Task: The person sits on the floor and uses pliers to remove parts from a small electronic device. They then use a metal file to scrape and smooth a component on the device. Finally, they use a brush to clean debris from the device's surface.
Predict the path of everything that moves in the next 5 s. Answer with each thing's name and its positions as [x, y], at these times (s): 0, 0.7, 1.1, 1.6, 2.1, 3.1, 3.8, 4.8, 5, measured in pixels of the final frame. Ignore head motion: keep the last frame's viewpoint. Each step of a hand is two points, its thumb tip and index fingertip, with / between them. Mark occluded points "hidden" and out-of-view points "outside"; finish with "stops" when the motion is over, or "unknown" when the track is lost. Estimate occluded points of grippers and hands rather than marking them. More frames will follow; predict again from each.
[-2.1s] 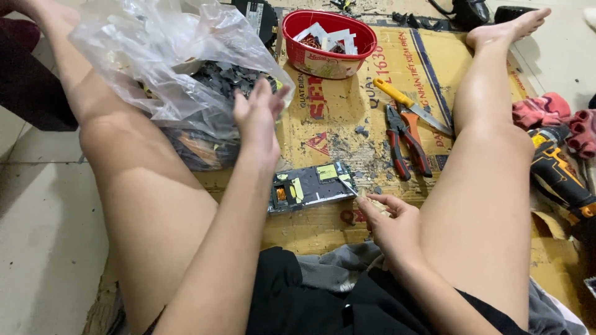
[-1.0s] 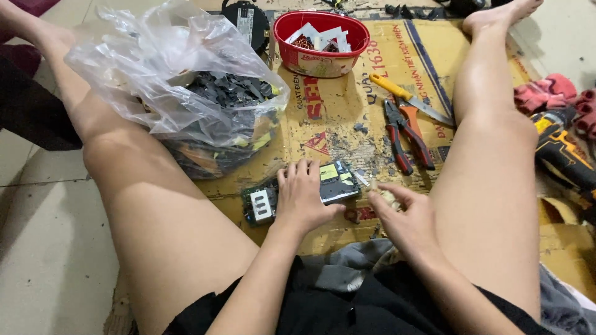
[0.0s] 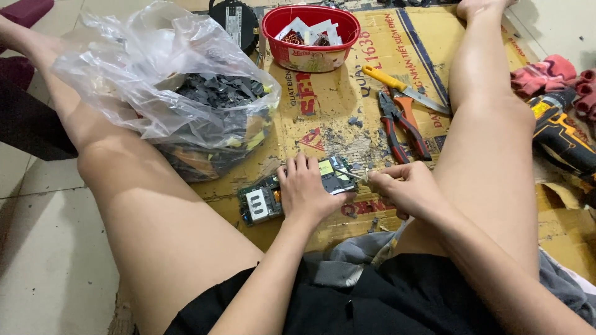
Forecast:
black and green circuit board: [298, 190] [296, 191] [297, 191] [296, 191] [295, 193] [305, 197] [304, 204] stops
screwdriver with cloth-wrapped handle: [374, 181] [370, 183] [358, 187] [343, 190] [349, 187] [388, 178] [389, 193] [379, 190] [373, 183]
left hand: [342, 196]/[318, 164] [341, 193]/[318, 164] [344, 185]/[318, 162] [332, 183]/[316, 161] [339, 195]/[320, 165] [349, 209]/[330, 173] [367, 199]/[332, 168] [368, 201]/[329, 180] [363, 200]/[326, 183]
right hand: [373, 175]/[370, 180] [359, 181]/[359, 188] [349, 180]/[360, 197] [336, 197]/[340, 185] [350, 195]/[349, 182] [389, 179]/[400, 196] [390, 193]/[388, 204] [372, 187]/[370, 205] [369, 186]/[370, 204]

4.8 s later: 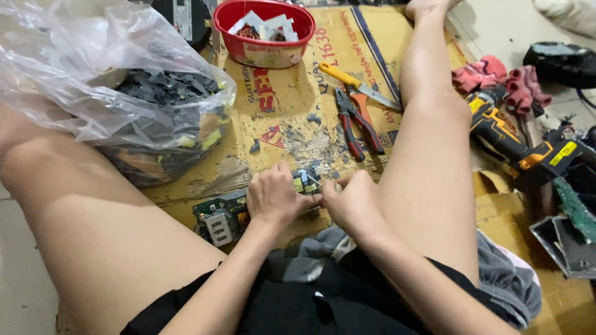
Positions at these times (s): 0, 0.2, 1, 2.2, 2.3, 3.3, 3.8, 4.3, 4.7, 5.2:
black and green circuit board: [258, 207] [257, 208] [254, 213] [246, 179] [248, 184] [243, 198] [238, 184] stops
screwdriver with cloth-wrapped handle: [333, 187] [327, 181] [348, 174] hidden hidden [337, 175] [330, 151] stops
red and black pliers: [354, 122] [354, 122] [354, 122] [354, 122] [354, 122] [354, 122] [354, 122] [341, 130] [334, 138] [329, 173]
left hand: [324, 199]/[285, 179] [319, 198]/[282, 183] [318, 197]/[283, 186] [294, 176]/[278, 166] [294, 176]/[279, 170] [308, 194]/[272, 185] [304, 167]/[272, 156] [302, 174]/[270, 158] [305, 184]/[272, 159] [306, 181]/[275, 154]
right hand: [326, 185]/[326, 203] [323, 184]/[325, 202] [344, 168]/[342, 174] [300, 178]/[309, 175] [300, 175]/[305, 177] [329, 180]/[333, 173] [352, 142]/[352, 131] [344, 144]/[367, 141] [357, 161]/[363, 167] [368, 198]/[369, 188]

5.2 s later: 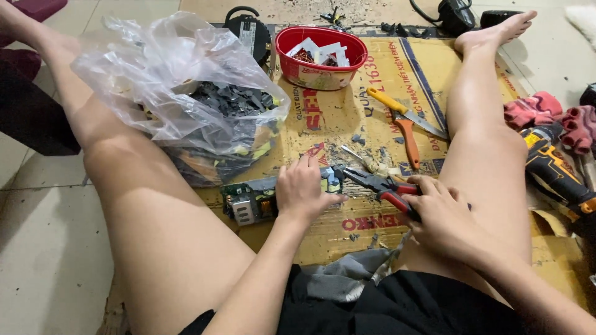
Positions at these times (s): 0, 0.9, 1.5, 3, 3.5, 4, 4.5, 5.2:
black and green circuit board: [283, 195] [283, 197] [281, 193] [281, 195] [282, 196] [277, 194] [284, 191] [281, 176]
red and black pliers: [386, 187] [390, 182] [384, 187] [368, 198] [373, 192] [372, 185] [373, 186] [382, 191]
left hand: [343, 197]/[316, 169] [346, 189]/[318, 172] [344, 181]/[318, 161] [362, 189]/[316, 182] [323, 151]/[315, 188] [348, 159]/[310, 181] [302, 190]/[300, 181] [312, 178]/[294, 166]
right hand: [405, 220]/[406, 210] [423, 216]/[414, 201] [413, 223]/[403, 200] [416, 216]/[403, 203] [420, 210]/[404, 171] [426, 199]/[409, 154] [432, 202]/[433, 187] [394, 218]/[386, 201]

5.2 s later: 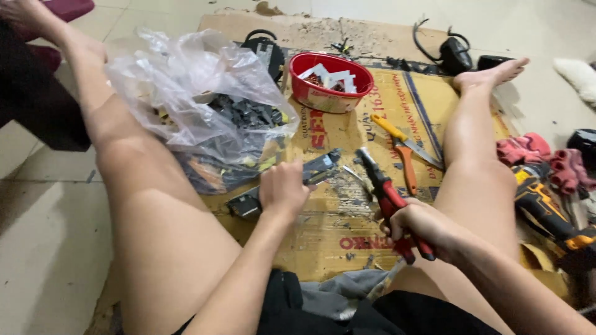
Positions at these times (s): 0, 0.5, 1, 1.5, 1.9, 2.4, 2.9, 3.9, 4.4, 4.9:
black and green circuit board: [284, 184] [283, 184] [281, 190] [286, 193] [284, 192] [286, 192] [284, 193] [284, 193] [284, 187] [294, 197]
red and black pliers: [388, 198] [383, 178] [377, 171] [306, 125] [371, 159] [381, 192] [377, 193] [378, 183] [362, 203] [362, 220]
left hand: [314, 189]/[298, 177] [315, 192]/[299, 177] [311, 196]/[298, 182] [306, 201]/[302, 188] [305, 197]/[301, 183] [312, 204]/[304, 182] [312, 204]/[302, 182] [315, 208]/[303, 186] [316, 193]/[300, 174] [311, 180]/[311, 174]
right hand: [392, 232]/[385, 215] [407, 201]/[406, 176] [377, 182]/[392, 197] [307, 144]/[318, 150] [377, 187]/[388, 191] [398, 217]/[408, 225] [381, 215]/[394, 225] [392, 195]/[398, 173] [361, 223]/[360, 224] [375, 218]/[351, 219]

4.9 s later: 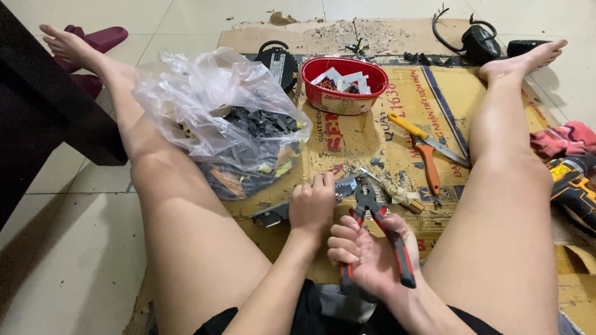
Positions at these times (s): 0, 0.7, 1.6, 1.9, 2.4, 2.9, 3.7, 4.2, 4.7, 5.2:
black and green circuit board: [307, 201] [301, 193] [320, 161] [321, 181] [322, 186] [318, 194] [315, 196] [318, 189] [309, 180] [309, 180]
red and black pliers: [372, 221] [396, 178] [423, 197] [426, 196] [388, 207] [387, 207] [405, 201] [422, 145] [412, 167] [369, 215]
small gray electronic component: hidden hidden hidden hidden hidden hidden hidden [372, 147] [395, 114] [351, 168]
left hand: [323, 184]/[323, 178] [330, 214]/[322, 186] [358, 168]/[327, 138] [353, 196]/[333, 171] [358, 200]/[333, 182] [358, 211]/[337, 188] [350, 214]/[333, 186] [350, 208]/[331, 184] [358, 153]/[347, 151] [349, 167]/[346, 168]
right hand: [385, 218]/[360, 220] [418, 194]/[412, 166] [405, 203]/[394, 198] [402, 205]/[415, 223] [382, 220]/[367, 211] [387, 226]/[367, 224] [405, 226]/[397, 207] [439, 152]/[429, 135] [401, 202]/[384, 159] [374, 243]/[352, 229]

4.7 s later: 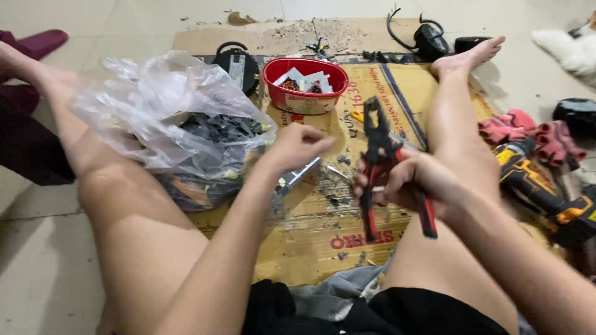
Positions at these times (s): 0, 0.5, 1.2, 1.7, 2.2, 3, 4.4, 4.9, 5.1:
red and black pliers: [387, 160] [350, 208] [364, 185] [338, 181] stops
yellow-handled knife: [389, 133] [389, 133] [389, 133] [389, 133] [389, 133] [388, 153] [287, 95] [343, 121] [349, 125]
small gray electronic component: [371, 105] [327, 161] [308, 172] [305, 171] [307, 179] [309, 184] [266, 92] [324, 102] [332, 108]
left hand: [335, 146]/[324, 144] [326, 161]/[324, 161] [307, 175]/[309, 170] [305, 175]/[306, 165] [310, 182]/[311, 175] [309, 186]/[312, 182] [262, 97]/[267, 93] [312, 107]/[319, 104] [322, 117]/[325, 110]
right hand: [377, 195]/[360, 152] [350, 237]/[328, 223] [348, 164]/[347, 183] [365, 175]/[370, 170] [361, 165]/[365, 166] [364, 138]/[368, 142] [309, 93]/[290, 98] [345, 131]/[340, 88] [348, 132]/[339, 98]

